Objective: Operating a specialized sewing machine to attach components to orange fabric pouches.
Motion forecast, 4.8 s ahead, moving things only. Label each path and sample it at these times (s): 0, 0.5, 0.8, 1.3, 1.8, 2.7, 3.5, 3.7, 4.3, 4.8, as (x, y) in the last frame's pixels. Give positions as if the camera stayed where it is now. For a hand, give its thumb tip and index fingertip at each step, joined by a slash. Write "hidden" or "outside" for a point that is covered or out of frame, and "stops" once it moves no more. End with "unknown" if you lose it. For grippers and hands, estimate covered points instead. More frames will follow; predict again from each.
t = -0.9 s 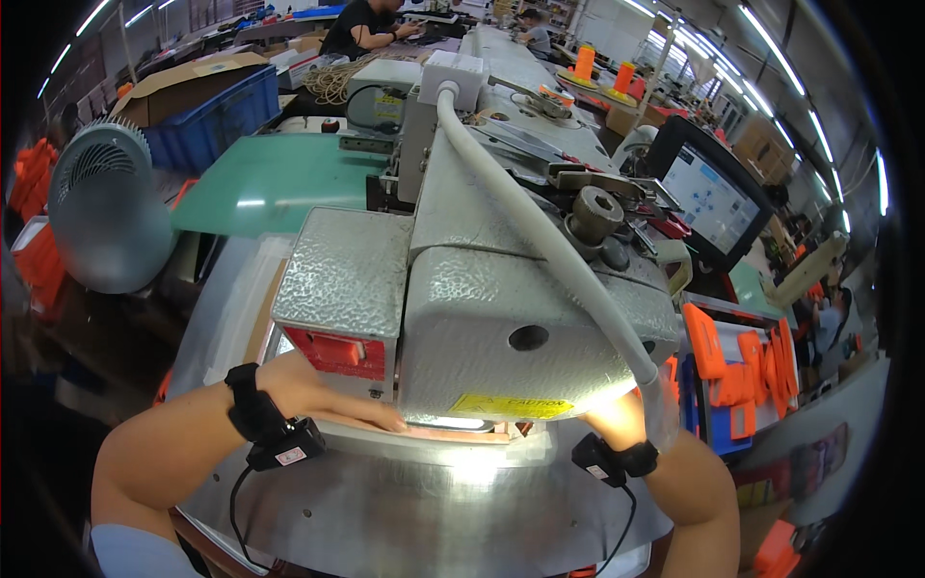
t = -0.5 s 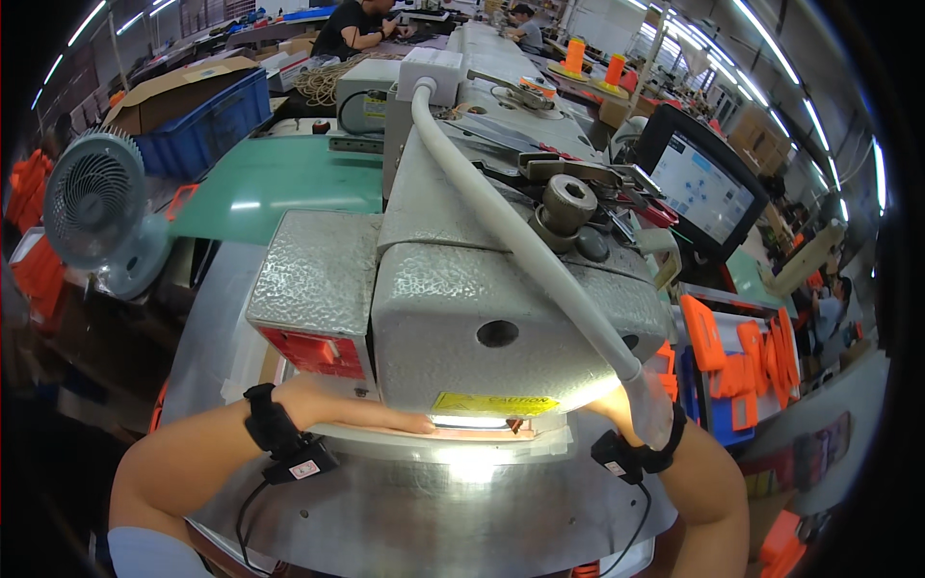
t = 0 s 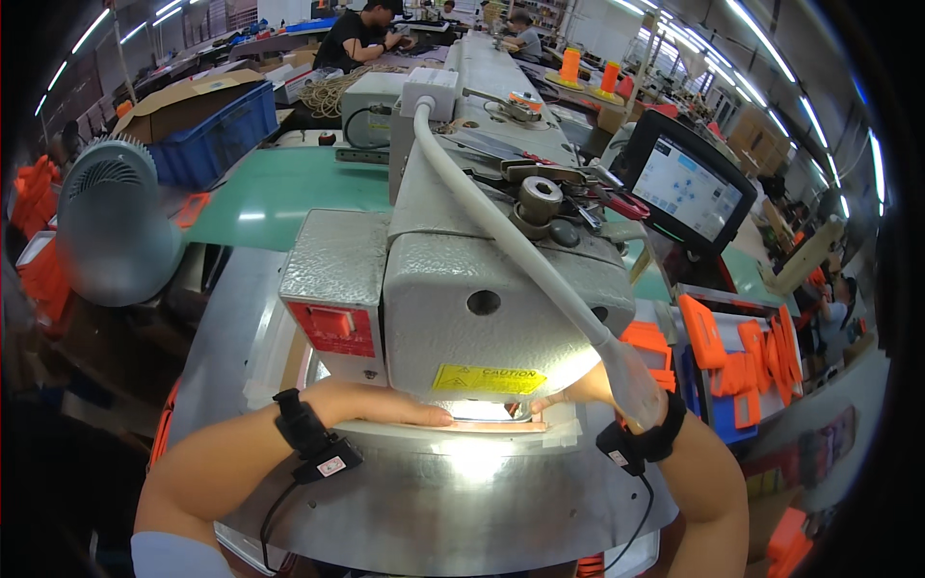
orange pouch panel with silver lining: (477, 412) (428, 396) (432, 422) (381, 417) (288, 412) (244, 357) (188, 357) (186, 414) (149, 449) (149, 449)
left hand: (461, 424)/(450, 398) (443, 444)/(440, 372) (358, 430)/(338, 385) (275, 431)/(271, 395) (290, 482)/(281, 451) (217, 436)/(242, 424) (191, 421)/(203, 418) (192, 421)/(212, 398) (207, 427)/(243, 398) (211, 428)/(233, 405)
right hand: (534, 396)/(525, 334) (534, 443)/(523, 355) (530, 458)/(549, 387) (491, 439)/(496, 398) (422, 469)/(420, 441) (525, 382)/(520, 388) (422, 568)/(396, 556) (431, 556)/(413, 546) stops

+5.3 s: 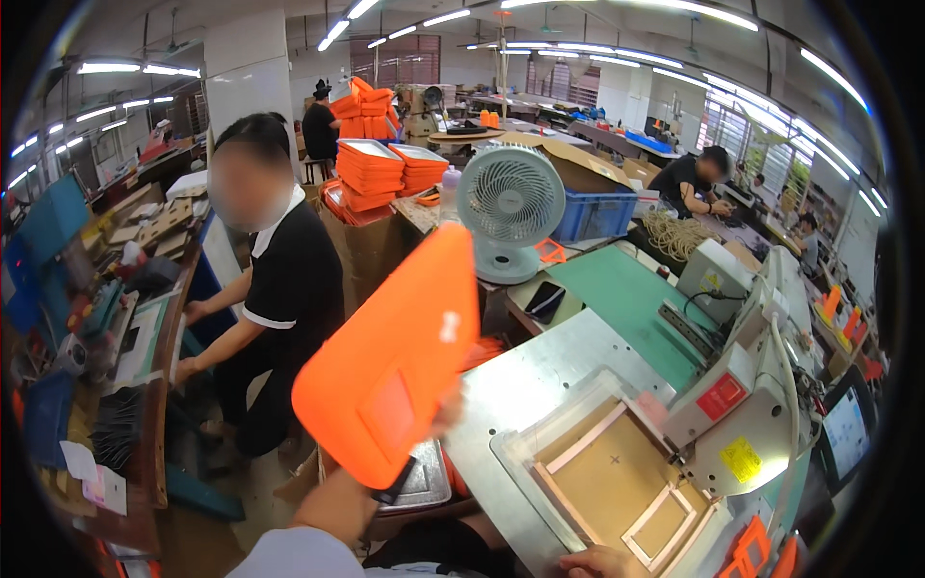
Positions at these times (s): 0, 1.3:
left hand: (435, 354)/(451, 350) (396, 398)/(406, 364)
right hand: (577, 572)/(569, 563) outside/(535, 568)

